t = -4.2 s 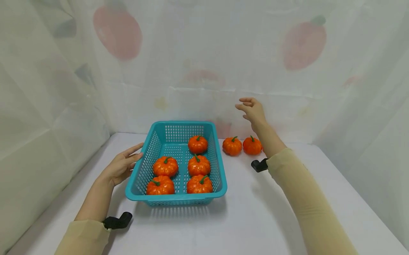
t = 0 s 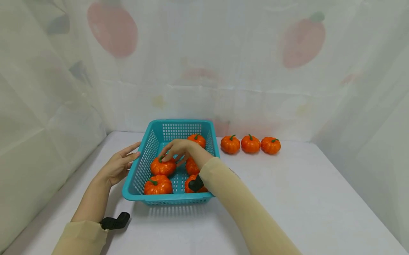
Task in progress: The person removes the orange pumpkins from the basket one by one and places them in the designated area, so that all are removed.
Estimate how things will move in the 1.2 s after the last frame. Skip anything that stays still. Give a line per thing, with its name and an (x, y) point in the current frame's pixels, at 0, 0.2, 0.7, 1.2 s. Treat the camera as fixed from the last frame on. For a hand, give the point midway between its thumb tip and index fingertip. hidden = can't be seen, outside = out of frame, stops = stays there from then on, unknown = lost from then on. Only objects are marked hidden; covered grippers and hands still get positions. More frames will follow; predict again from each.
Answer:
small orange pumpkin: (164, 167) (163, 167) (163, 166) (159, 154)
right hand: (155, 160) (154, 160) (152, 158) (149, 146)

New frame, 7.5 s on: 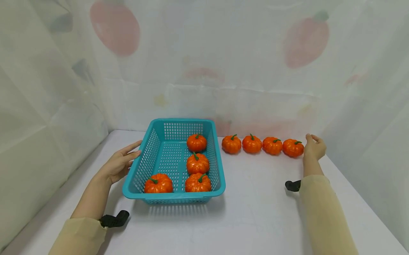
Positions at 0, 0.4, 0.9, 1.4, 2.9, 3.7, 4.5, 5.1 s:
right hand: (306, 134) (301, 124) (282, 115) (251, 114) (163, 155) (146, 179) (148, 185) (149, 177)

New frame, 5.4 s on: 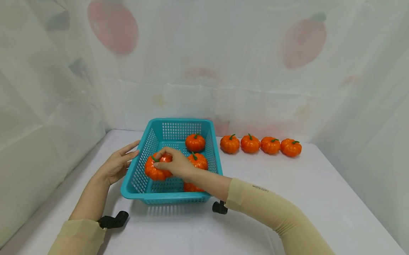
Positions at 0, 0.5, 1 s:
small orange pumpkin: (159, 167) (163, 161) (173, 147)
right hand: (148, 163) (152, 155) (165, 144)

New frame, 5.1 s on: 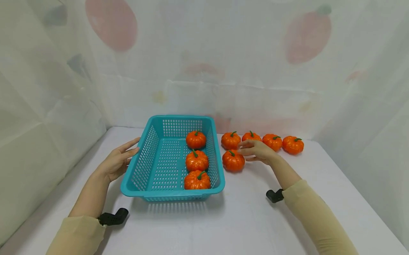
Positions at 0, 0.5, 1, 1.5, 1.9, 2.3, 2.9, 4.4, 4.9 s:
small orange pumpkin: (197, 181) (197, 181) (197, 181) (197, 181) (197, 181) (197, 181) (194, 181) (184, 166) (187, 157)
right hand: (234, 149) (234, 137) (214, 137) (194, 155) (183, 171) (180, 178) (183, 180) (180, 153) (184, 144)

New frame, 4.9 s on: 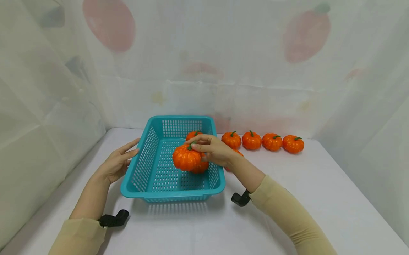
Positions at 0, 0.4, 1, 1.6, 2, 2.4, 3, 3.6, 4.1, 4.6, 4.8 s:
small orange pumpkin: (187, 157) (194, 148) (209, 140) (226, 138) (236, 139) (247, 140) (255, 145) (259, 152) (258, 158) stops
right hand: (184, 145) (191, 137) (208, 130) (226, 129) (237, 129) (248, 132) (255, 137) (256, 144) (255, 149) stops

